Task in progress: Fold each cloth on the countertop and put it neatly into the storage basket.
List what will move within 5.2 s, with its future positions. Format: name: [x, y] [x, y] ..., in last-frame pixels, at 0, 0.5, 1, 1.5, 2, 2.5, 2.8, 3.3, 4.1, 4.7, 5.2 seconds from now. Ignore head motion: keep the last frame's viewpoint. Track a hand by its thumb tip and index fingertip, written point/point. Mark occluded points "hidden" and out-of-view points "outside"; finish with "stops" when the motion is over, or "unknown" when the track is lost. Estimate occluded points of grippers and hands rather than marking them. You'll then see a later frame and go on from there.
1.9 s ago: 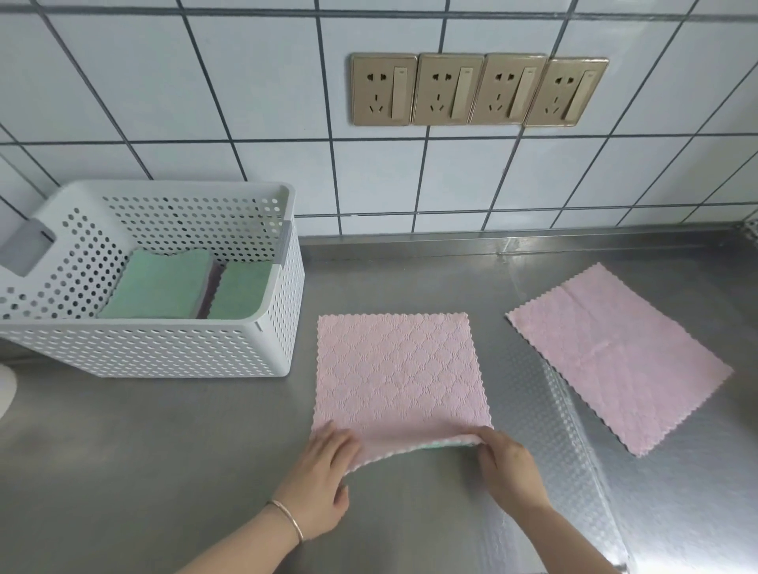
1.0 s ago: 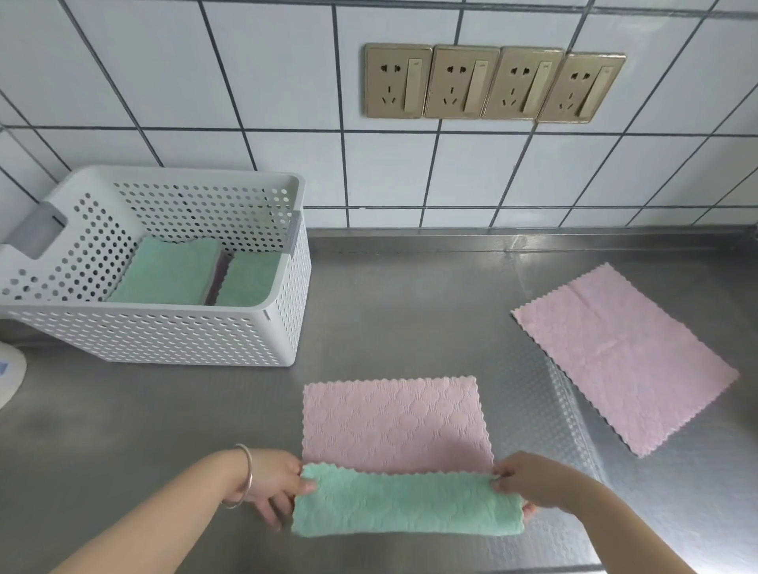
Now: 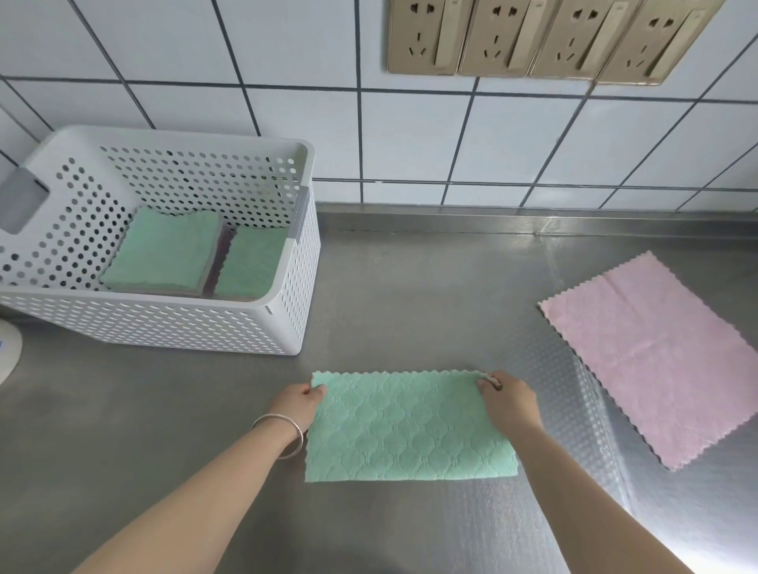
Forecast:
pink and green cleaning cloth: [409, 426] [410, 426] [409, 425] [406, 425] [406, 425] [406, 425] [411, 427] [383, 425] [364, 428] [362, 429] [355, 429]
left hand: [321, 384]/[316, 410] [317, 404]/[318, 399] [339, 434]/[324, 391] [395, 439]/[390, 406] [365, 431]/[344, 398] [429, 451]/[417, 410] [445, 455]/[433, 392] [450, 396]/[433, 370] [334, 401]/[333, 404] [335, 398]/[329, 399] [309, 396]/[306, 395]
right hand: [485, 380]/[483, 391] [506, 410]/[521, 391] [502, 432]/[506, 420] [410, 440]/[415, 406] [461, 437]/[477, 402] [498, 431]/[517, 405] [498, 440]/[501, 427] [464, 438]/[462, 419] [393, 515]/[380, 432] [389, 515]/[377, 434] [390, 507]/[373, 433]

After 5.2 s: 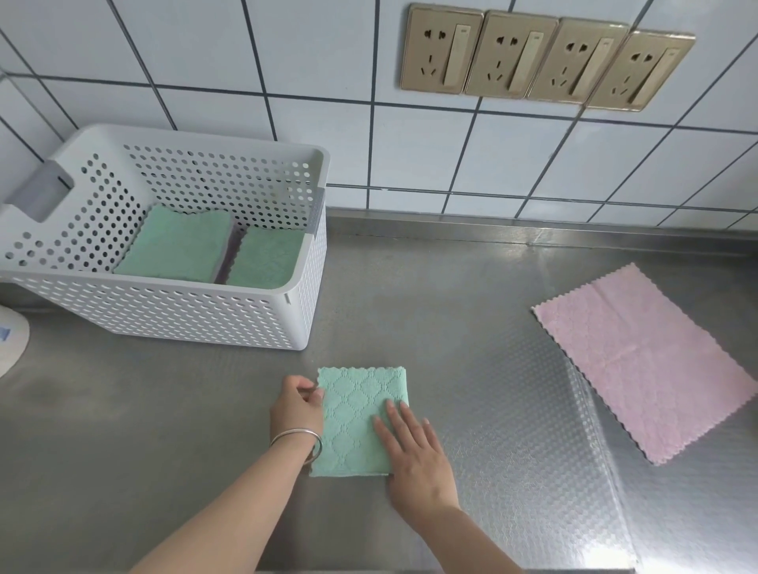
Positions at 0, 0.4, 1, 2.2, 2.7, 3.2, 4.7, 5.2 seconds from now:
pink and green cleaning cloth: [359, 421] [364, 419] [364, 419] [395, 392] [198, 126] [236, 213] [257, 255] [257, 255]
left hand: [314, 389]/[311, 388] [329, 398]/[327, 385] [357, 420]/[339, 381] [352, 374]/[349, 416] [136, 99]/[155, 139] [207, 195]/[201, 212] [271, 283]/[282, 240] [266, 213]/[265, 219]
right hand: [391, 499]/[376, 426] [380, 449]/[376, 414] [380, 407]/[397, 385] [415, 382]/[412, 409] [265, 133]/[247, 146] [287, 224]/[280, 237] [285, 277]/[301, 231] [276, 200]/[277, 202]

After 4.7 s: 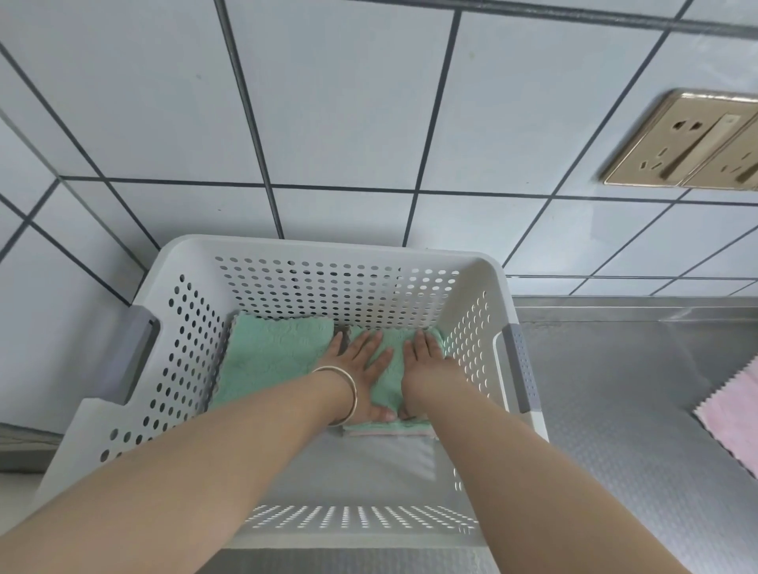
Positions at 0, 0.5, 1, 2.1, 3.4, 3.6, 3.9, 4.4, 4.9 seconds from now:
pink and green cleaning cloth: [734, 417] [734, 417] [734, 417] [740, 442] [684, 550] [612, 543] [610, 538] [623, 545] [623, 545]
left hand: [394, 410]/[390, 344] [424, 350]/[410, 348] outside [730, 445]/[704, 438] [591, 459]/[585, 453] [529, 432]/[522, 428] [509, 412]/[498, 402] [585, 514]/[557, 467] [579, 534]/[532, 474]
right hand: [404, 395]/[411, 329] [441, 335]/[426, 326] outside outside outside [709, 461]/[686, 444] [689, 441]/[670, 417] [619, 532]/[599, 488] [711, 563]/[694, 516]

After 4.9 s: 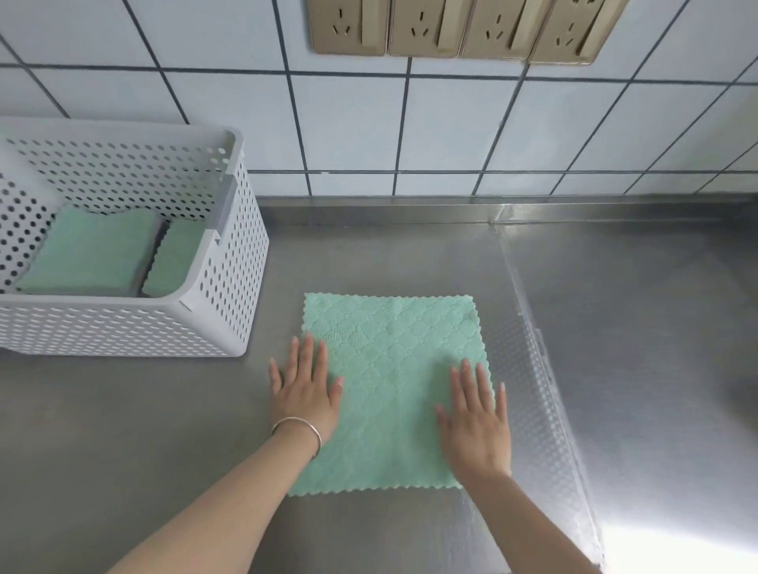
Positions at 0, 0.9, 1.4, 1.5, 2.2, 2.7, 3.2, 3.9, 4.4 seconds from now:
pink and green cleaning cloth: [391, 391] [391, 391] [395, 384] [395, 384] [384, 429] [387, 442] [386, 427] [386, 423] [387, 418]
left hand: [338, 372]/[319, 335] [346, 525]/[340, 453] [306, 457]/[325, 456] [312, 451]/[325, 445] [267, 474]/[258, 488] [282, 426]/[273, 441] [291, 383]/[279, 397] [295, 376]/[285, 390] [377, 426]/[370, 389]
right hand: [447, 392]/[460, 368] [473, 478]/[483, 457] [480, 480]/[469, 461] [467, 477]/[468, 462] [492, 487]/[500, 508] [489, 446]/[503, 462] [474, 403]/[483, 418] [470, 392]/[481, 411] [397, 439]/[403, 399]

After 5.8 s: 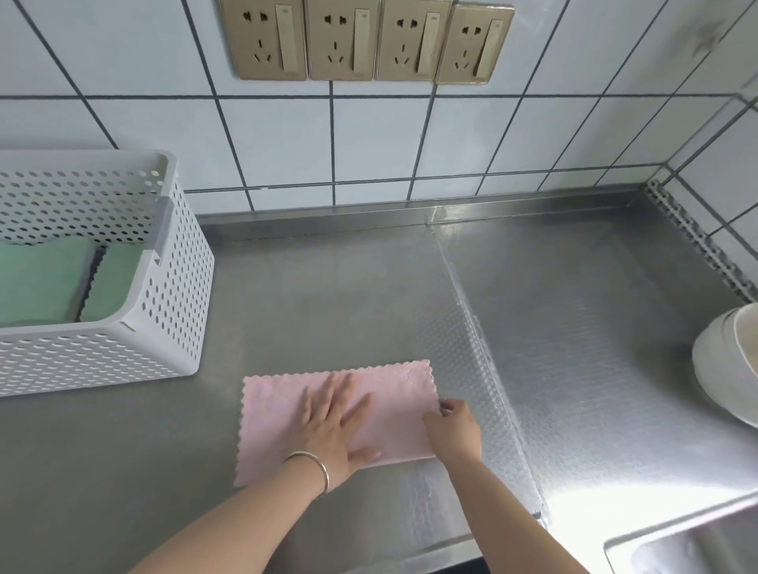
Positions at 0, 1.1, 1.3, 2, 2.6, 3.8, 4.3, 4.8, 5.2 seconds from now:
pink and green cleaning cloth: [341, 420] [307, 418] [307, 419] [296, 423] stops
left hand: [375, 449]/[363, 404] [337, 398]/[315, 390] [333, 395]/[326, 399] [267, 391]/[262, 395] [249, 394]/[245, 392] [264, 416]/[254, 378] [284, 416]/[258, 395] [250, 428]/[234, 407] [250, 414]/[248, 424]
right hand: [431, 417]/[435, 406] [347, 454]/[340, 450] [342, 454]/[336, 459] [344, 448]/[316, 393] [327, 454]/[299, 423] [314, 414]/[312, 377] [301, 410]/[315, 374] [328, 389]/[339, 368] [331, 396]/[333, 416]

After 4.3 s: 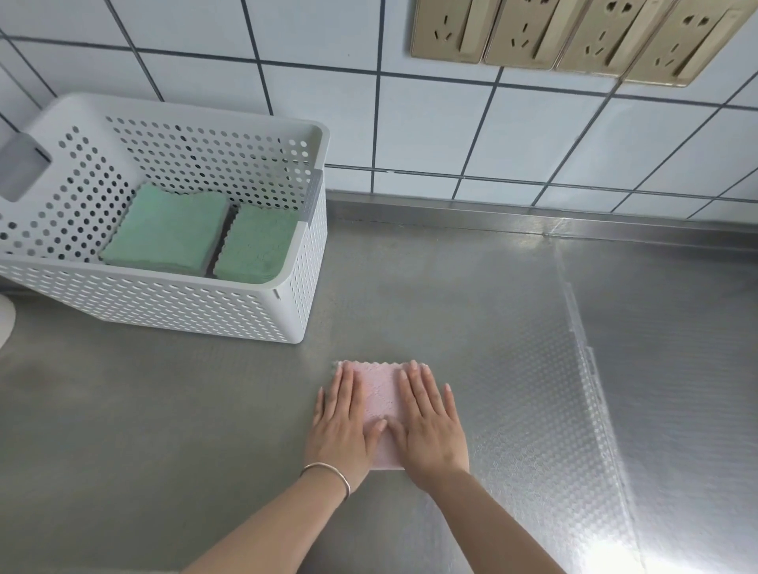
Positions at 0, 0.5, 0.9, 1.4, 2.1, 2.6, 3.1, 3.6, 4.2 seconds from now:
pink and green cleaning cloth: [381, 412] [382, 415] [384, 416] [399, 417] [133, 118] [161, 199] [181, 228] [191, 233] [167, 219]
left hand: [377, 405]/[350, 377] [340, 408]/[327, 384] [344, 395]/[340, 404] [351, 382]/[341, 392] [10, 69]/outside [94, 173]/[122, 172] [135, 206]/[147, 203] [187, 250]/[198, 206] [159, 271]/[198, 195]
right hand: [394, 404]/[408, 370] [427, 391]/[435, 370] [425, 397]/[426, 419] [428, 397]/[396, 405] [206, 114]/[203, 126] [209, 196]/[203, 201] [224, 227]/[223, 233] [202, 245]/[209, 205] [182, 225]/[182, 227]

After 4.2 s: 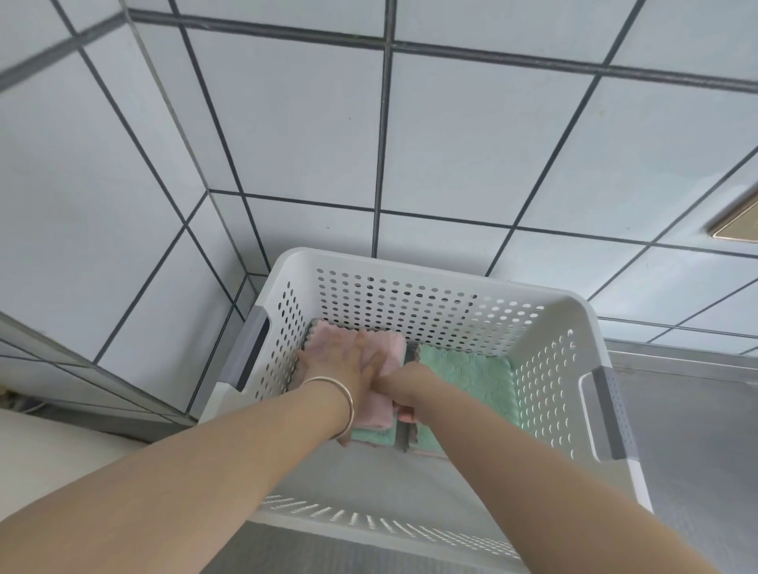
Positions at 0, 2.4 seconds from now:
left hand: [345, 438]/[382, 339] [393, 437]/[390, 340]
right hand: [373, 382]/[383, 390] [482, 399]/[477, 407]

